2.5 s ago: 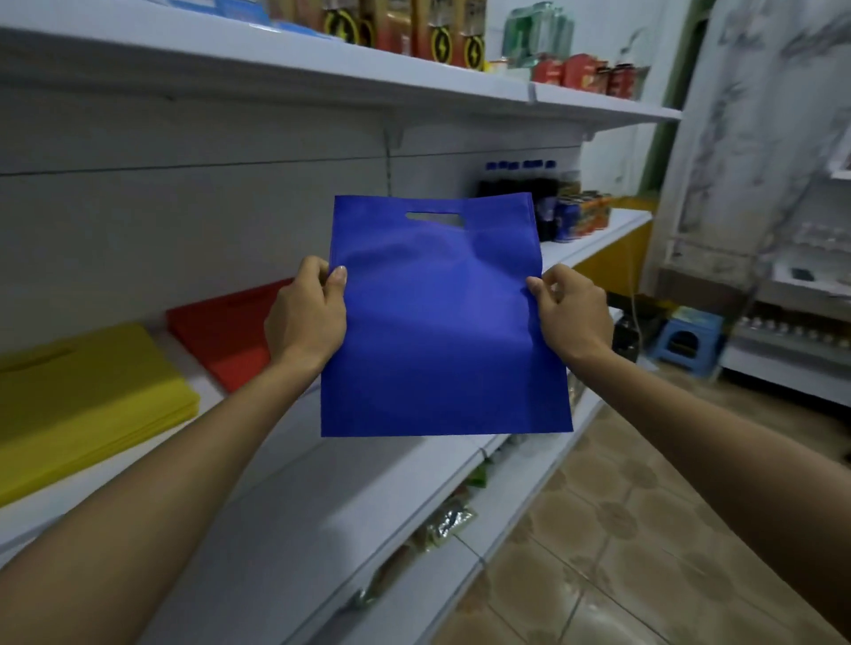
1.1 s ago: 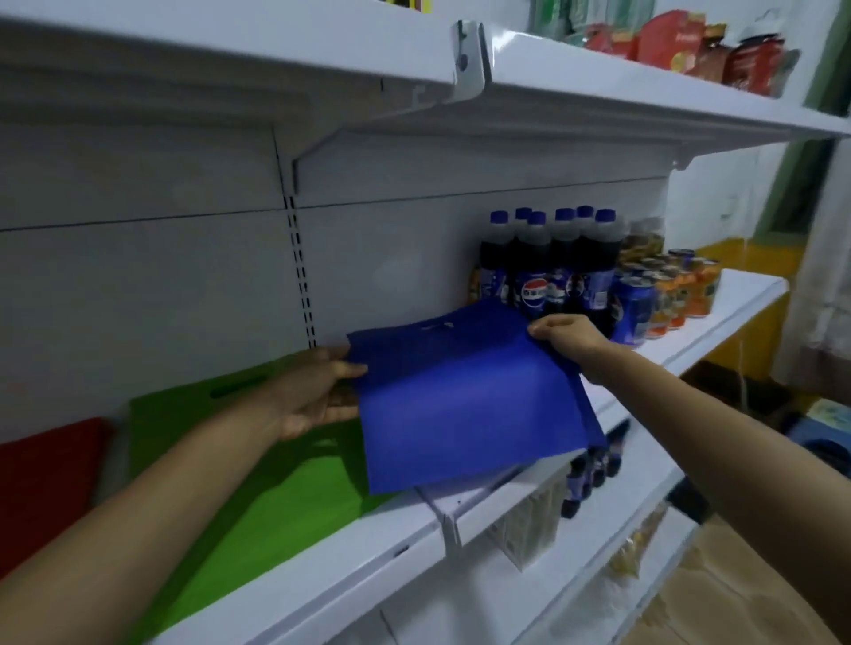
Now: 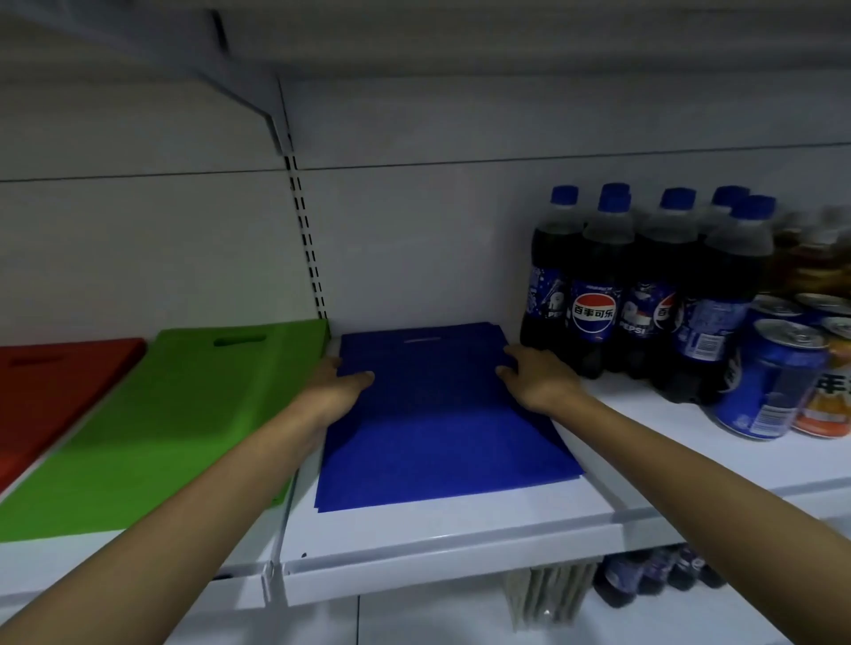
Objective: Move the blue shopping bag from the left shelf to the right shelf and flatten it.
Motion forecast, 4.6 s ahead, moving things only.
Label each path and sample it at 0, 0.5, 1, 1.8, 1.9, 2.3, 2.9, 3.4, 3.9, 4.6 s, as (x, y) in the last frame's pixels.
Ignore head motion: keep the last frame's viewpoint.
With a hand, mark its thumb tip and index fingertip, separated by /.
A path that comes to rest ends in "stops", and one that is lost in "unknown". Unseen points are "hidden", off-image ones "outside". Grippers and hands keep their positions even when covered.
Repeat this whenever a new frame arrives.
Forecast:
left hand: (371, 369)/(341, 355) (361, 354)/(333, 355) (312, 352)/(302, 323) outside unknown
right hand: (496, 362)/(505, 342) (486, 358)/(500, 340) (434, 344)/(437, 316) outside outside unknown

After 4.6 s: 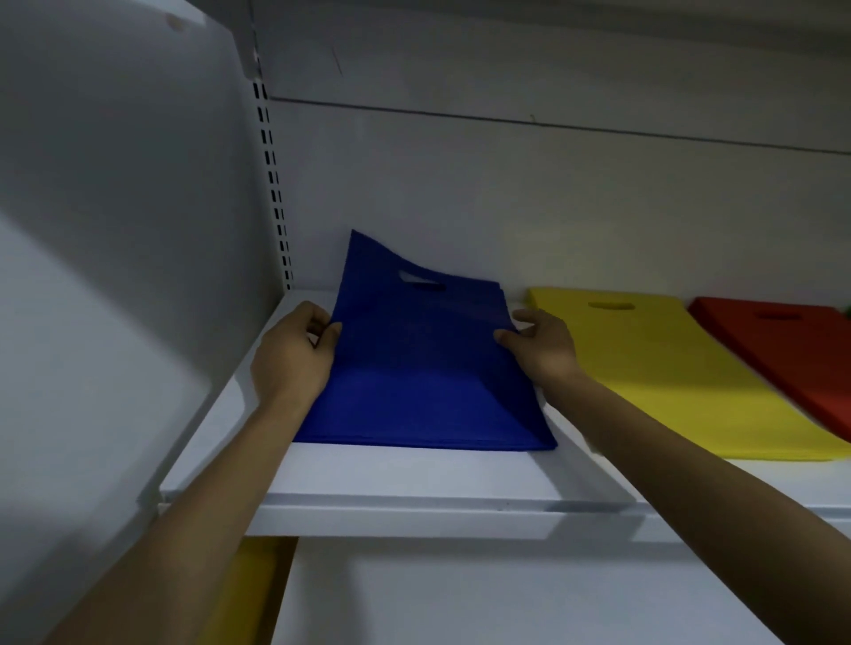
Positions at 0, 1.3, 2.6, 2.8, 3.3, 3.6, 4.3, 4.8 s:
blue shopping bag: (423, 356) outside outside outside outside outside outside outside
left hand: (333, 322)/(330, 330) outside outside outside outside outside outside outside
right hand: (495, 328)/(512, 313) outside outside outside outside outside outside outside

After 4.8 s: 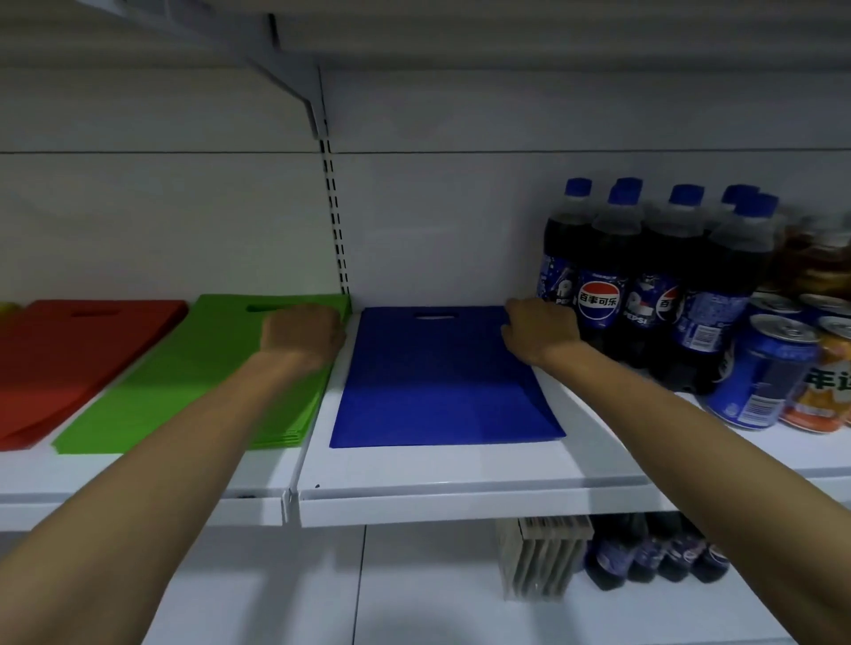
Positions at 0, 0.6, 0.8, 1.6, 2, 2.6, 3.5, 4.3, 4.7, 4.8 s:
left hand: (343, 323)/(332, 322) (29, 342)/outside outside unknown
right hand: (503, 320)/(512, 312) (224, 290)/(223, 239) (57, 309)/(49, 245) outside outside outside outside outside outside outside

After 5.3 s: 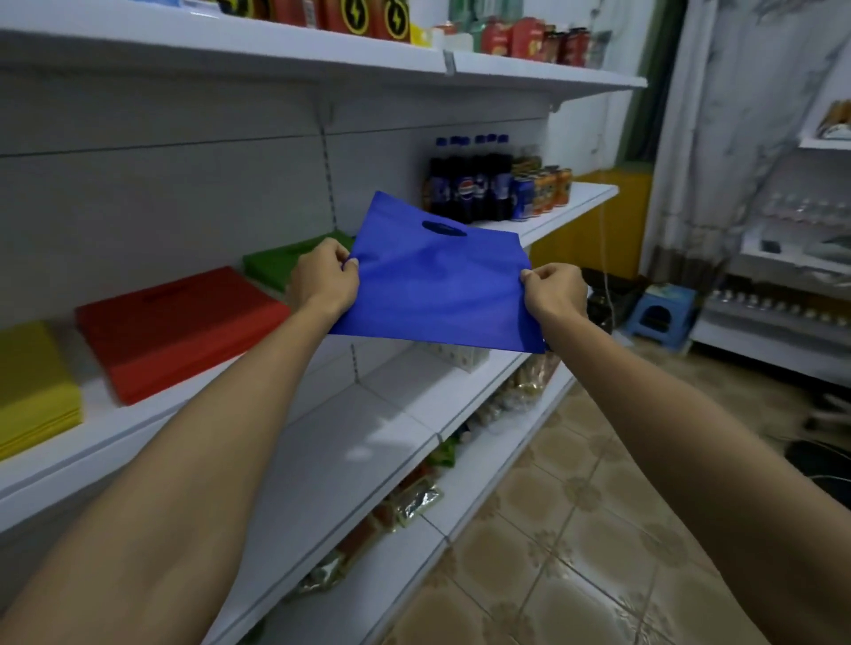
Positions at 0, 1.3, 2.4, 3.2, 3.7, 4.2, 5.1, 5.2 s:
blue shopping bag: (439, 282) (432, 204) (433, 238) (425, 236) stops
left hand: (349, 257)/(346, 263) (385, 211)/(382, 218) (393, 254)/(392, 256) (369, 225)/(353, 220) (245, 272)/(206, 264) outside unknown
right hand: (526, 264)/(519, 280) (465, 184)/(463, 189) (448, 231)/(454, 231) (414, 205)/(418, 207) (305, 239)/(286, 221) (3, 575)/outside outside outside

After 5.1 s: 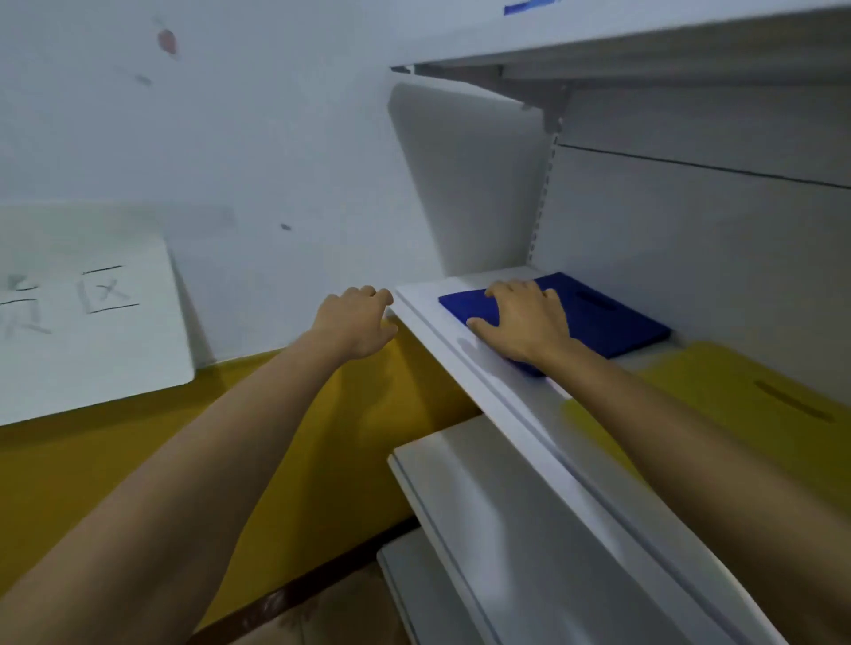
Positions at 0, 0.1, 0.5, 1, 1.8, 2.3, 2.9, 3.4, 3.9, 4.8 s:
blue shopping bag: (572, 317) (572, 317) (572, 317) (544, 328) (537, 317) (531, 296) (668, 309) hidden hidden hidden
left hand: (394, 321)/(387, 293) (425, 314)/(419, 288) (492, 292)/(487, 281) (513, 289)/(507, 293) (505, 274)/(505, 278) (499, 256)/(500, 257) (604, 245)/(601, 252) outside unknown
right hand: (471, 317)/(488, 292) (508, 314)/(528, 290) (589, 333)/(619, 331) (599, 340)/(607, 362) (584, 331)/(613, 341) (594, 328)/(632, 309) (846, 358)/outside unknown

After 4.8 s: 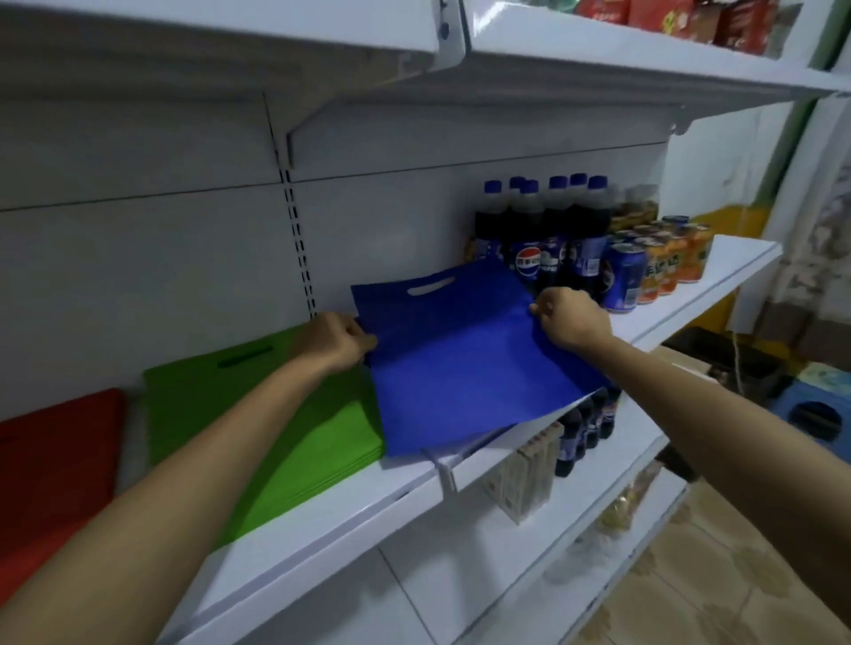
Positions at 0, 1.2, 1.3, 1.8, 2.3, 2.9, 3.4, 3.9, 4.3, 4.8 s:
left hand: (376, 339)/(368, 352) (383, 362)/(375, 382) (382, 360)/(376, 378) (386, 354)/(359, 354) (249, 369)/(214, 345) unknown
right hand: (534, 303)/(542, 312) (489, 311)/(494, 319) (488, 311)/(492, 321) (486, 307)/(489, 309) (387, 265)/(379, 248) outside unknown

